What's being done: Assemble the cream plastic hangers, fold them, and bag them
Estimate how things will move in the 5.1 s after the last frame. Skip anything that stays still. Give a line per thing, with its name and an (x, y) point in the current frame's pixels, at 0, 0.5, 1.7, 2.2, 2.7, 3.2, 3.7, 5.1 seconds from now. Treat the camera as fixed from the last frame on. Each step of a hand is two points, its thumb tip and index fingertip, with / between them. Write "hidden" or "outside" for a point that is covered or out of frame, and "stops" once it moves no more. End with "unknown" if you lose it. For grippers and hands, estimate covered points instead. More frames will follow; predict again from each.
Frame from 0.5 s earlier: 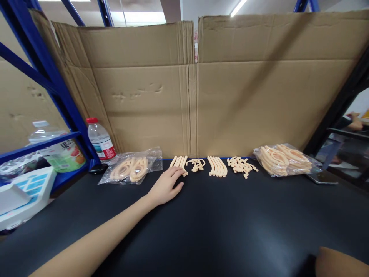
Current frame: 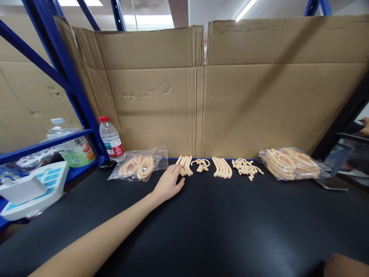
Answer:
cream plastic hanger arm: (179, 161) (179, 161) (176, 165) (179, 166) (202, 170) (188, 182) (188, 189) (193, 184)
cream plastic hanger hook: (205, 163) (205, 163) (204, 160) (204, 155) (214, 169) (219, 182) (215, 179) (214, 183)
left hand: (182, 179)/(186, 169) (179, 178)/(183, 168) (177, 171)/(180, 171) (182, 171)/(184, 169) (198, 183)/(195, 178) (205, 193)/(201, 188) (208, 197)/(205, 195) (210, 199)/(205, 196)

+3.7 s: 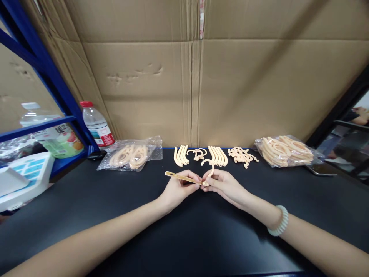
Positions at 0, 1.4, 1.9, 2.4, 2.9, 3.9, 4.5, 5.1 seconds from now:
cream plastic hanger arm: (182, 178) (187, 173) (187, 171) (184, 167) (181, 165) (179, 168) (182, 167) (187, 168)
cream plastic hanger hook: (210, 168) (209, 171) (207, 167) (199, 165) (202, 163) (196, 170) (195, 169) (199, 170)
cream plastic hanger arm: (212, 155) (212, 155) (212, 155) (211, 153) (215, 151) (218, 163) (215, 166) (217, 167)
left hand: (203, 185)/(199, 184) (205, 187)/(200, 184) (204, 183)/(198, 179) (203, 179)/(197, 177) (200, 176)/(197, 175) (201, 182)/(196, 176) (201, 182)/(193, 171) (202, 185)/(194, 173)
right hand: (205, 179)/(205, 180) (202, 182)/(206, 183) (201, 180)/(203, 179) (216, 165)/(206, 162) (222, 155)/(216, 154) (212, 174)/(219, 155) (209, 179)/(216, 151) (206, 180)/(206, 164)

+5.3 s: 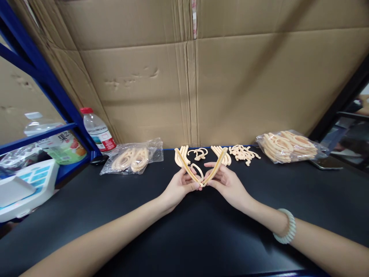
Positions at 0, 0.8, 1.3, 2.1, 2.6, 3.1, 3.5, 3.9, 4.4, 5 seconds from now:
cream plastic hanger arm: (187, 168) (186, 166) (185, 167) (181, 171) (182, 175) (183, 174) (183, 172) (183, 169) (188, 175) (186, 175)
cream plastic hanger hook: (199, 171) (203, 166) (202, 163) (200, 160) (200, 163) (200, 163) (200, 163) (201, 161) (205, 163) (204, 162)
cream plastic hanger arm: (217, 167) (216, 166) (217, 163) (219, 173) (218, 174) (219, 174) (218, 172) (219, 170) (222, 176) (221, 173)
left hand: (204, 185)/(195, 174) (203, 183)/(194, 175) (202, 179)/(195, 175) (179, 174)/(176, 171) (178, 177)/(175, 176) (179, 177)/(176, 176) (180, 175)/(176, 174) (180, 171)/(176, 172) (180, 175)/(179, 175) (177, 174)/(175, 175)
right hand: (207, 181)/(205, 167) (204, 182)/(208, 178) (207, 178)/(209, 172) (232, 172)/(233, 171) (232, 173)/(232, 173) (232, 175)/(232, 173) (232, 174)/(233, 173) (231, 172)/(233, 172) (236, 178)/(238, 176) (233, 175)/(236, 174)

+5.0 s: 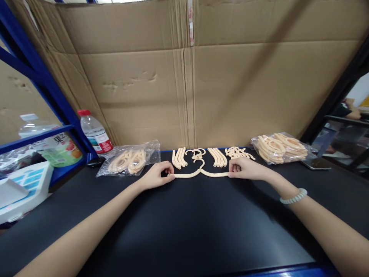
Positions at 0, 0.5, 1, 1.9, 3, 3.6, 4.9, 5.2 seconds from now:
cream plastic hanger arm: (174, 159) (174, 159) (174, 159) (174, 159) (170, 158) (167, 151) (181, 178) (181, 178)
cream plastic hanger hook: (198, 154) (198, 154) (198, 154) (198, 154) (192, 155) (201, 148) (209, 163) (207, 165)
left hand: (174, 176)/(172, 176) (174, 175)/(172, 176) (171, 174)/(172, 175) (169, 166)/(175, 166) (171, 167)/(176, 170) (168, 161)/(176, 162) (195, 181)/(190, 185) (196, 182)/(191, 185)
right hand: (229, 176)/(232, 175) (228, 173)/(231, 173) (232, 175)/(233, 172) (240, 173)/(235, 173) (193, 159)/(190, 157) (211, 140)/(211, 143) (206, 177)/(207, 176) (204, 178)/(205, 179)

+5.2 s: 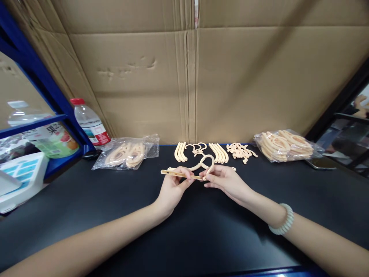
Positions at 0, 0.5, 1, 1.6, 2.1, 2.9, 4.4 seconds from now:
cream plastic hanger hook: (210, 162) (208, 162) (208, 162) (209, 163) (207, 164) (204, 164) (198, 164)
left hand: (196, 178)/(190, 181) (198, 180)/(192, 184) (198, 180)/(192, 184) (200, 180)/(191, 180) (198, 178)/(189, 170) (202, 180)/(196, 177) (198, 179)/(190, 176)
right hand: (205, 175)/(205, 176) (203, 176)/(207, 177) (202, 176)/(209, 178) (203, 176)/(209, 178) (201, 179)/(206, 181) (217, 160)/(213, 160) (208, 175)/(209, 170)

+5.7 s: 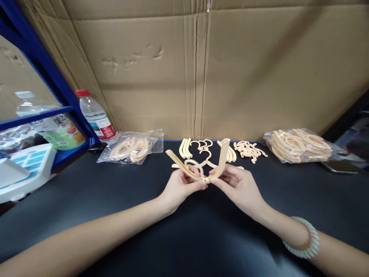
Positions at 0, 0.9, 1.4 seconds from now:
cream plastic hanger arm: (184, 168) (180, 151) (190, 174)
cream plastic hanger hook: (198, 166) (203, 139) (207, 158)
cream plastic hanger arm: (222, 162) (228, 154) (226, 176)
left hand: (208, 184)/(199, 178) (179, 149)/(177, 149) (182, 172)/(177, 169)
right hand: (211, 179)/(212, 178) (237, 156)/(239, 152) (238, 177)/(243, 173)

